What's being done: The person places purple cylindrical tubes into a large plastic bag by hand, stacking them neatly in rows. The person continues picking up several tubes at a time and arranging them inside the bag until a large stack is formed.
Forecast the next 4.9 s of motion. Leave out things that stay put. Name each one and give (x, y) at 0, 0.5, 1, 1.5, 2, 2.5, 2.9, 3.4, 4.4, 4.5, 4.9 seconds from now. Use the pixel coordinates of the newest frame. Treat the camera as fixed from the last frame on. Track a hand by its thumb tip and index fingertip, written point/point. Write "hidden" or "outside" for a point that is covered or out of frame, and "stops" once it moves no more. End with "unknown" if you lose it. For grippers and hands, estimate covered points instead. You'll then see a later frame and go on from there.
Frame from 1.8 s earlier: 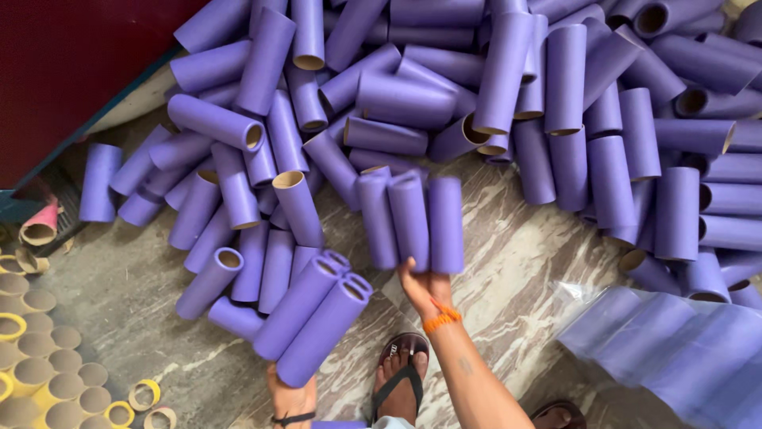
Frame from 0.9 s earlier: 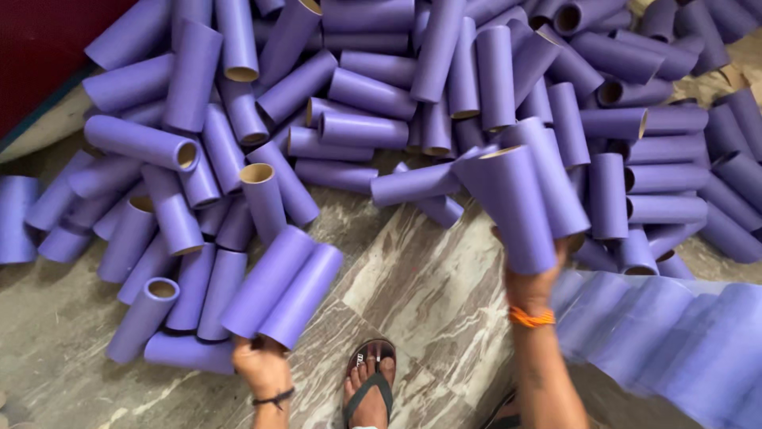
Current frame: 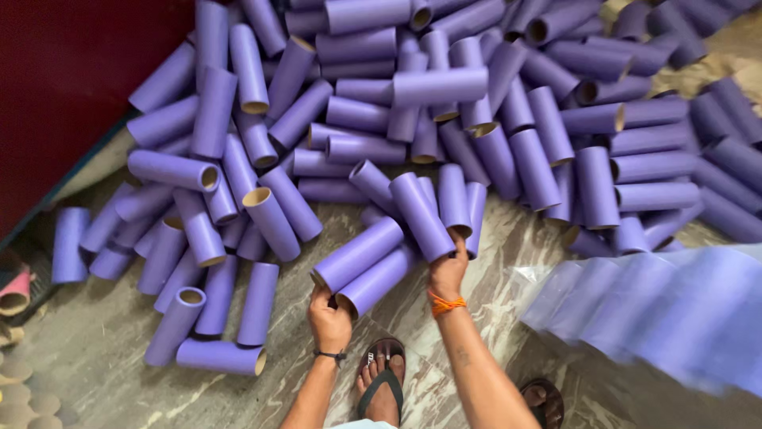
large clear plastic bag: (655, 316) (655, 316) (655, 316) (655, 316) outside outside outside outside outside outside outside
bunch of purple tubes: (367, 265) (363, 299) outside hidden hidden hidden hidden hidden hidden hidden hidden
bunch of purple tubes: (435, 209) (473, 323) hidden hidden hidden hidden hidden hidden hidden hidden hidden
left hand: (338, 295)/(336, 275) (374, 312)/(386, 309) unknown
right hand: (438, 240)/(445, 226) (461, 329)/(444, 320) unknown

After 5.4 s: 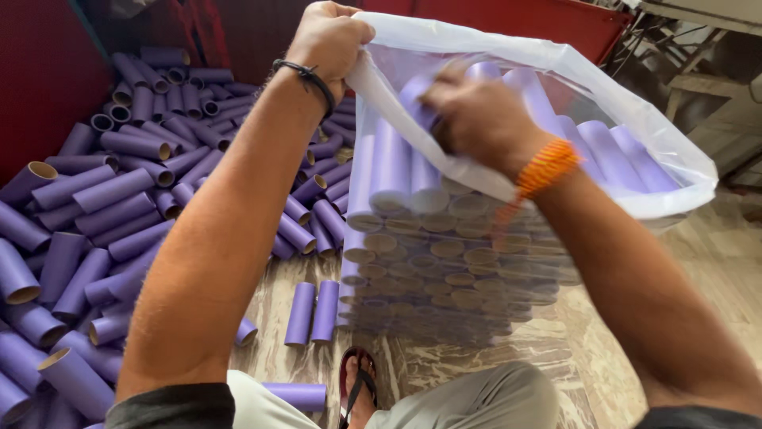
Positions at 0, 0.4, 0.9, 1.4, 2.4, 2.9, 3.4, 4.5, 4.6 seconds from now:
large clear plastic bag: (488, 203) (462, 206) (494, 209) (373, 280) stops
bunch of purple tubes: (407, 149) (373, 162) (373, 162) hidden hidden hidden hidden hidden hidden
bunch of purple tubes: hidden hidden hidden hidden outside (240, 360) outside outside outside
bunch of purple tubes: hidden hidden hidden hidden (324, 324) (321, 325) (268, 317) (229, 220) (223, 217)
left hand: (371, 27)/(380, 21) (363, 40)/(362, 19) (365, 40)/(365, 35) (242, 236)/(237, 222) outside/(279, 428) (241, 384)/(245, 375) outside outside outside
right hand: (446, 112)/(424, 101) (475, 172)/(455, 122) (398, 155)/(383, 120) (364, 301)/(342, 264) (327, 348)/(327, 353) (330, 334)/(319, 335) (278, 327)/(268, 327) (249, 228)/(240, 228) (246, 225)/(236, 225)

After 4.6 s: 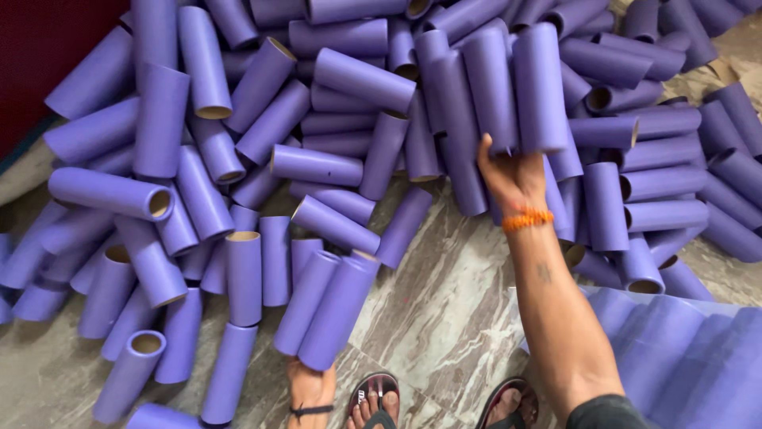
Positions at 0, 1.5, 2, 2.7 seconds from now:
bunch of purple tubes: (326, 307) (320, 355) (328, 413) hidden
bunch of purple tubes: (510, 93) (461, 332) outside hidden
left hand: (317, 344)/(307, 330) (337, 370)/(346, 367) outside/(331, 409) unknown
right hand: (534, 130)/(517, 118) (466, 356)/(452, 329) outside unknown

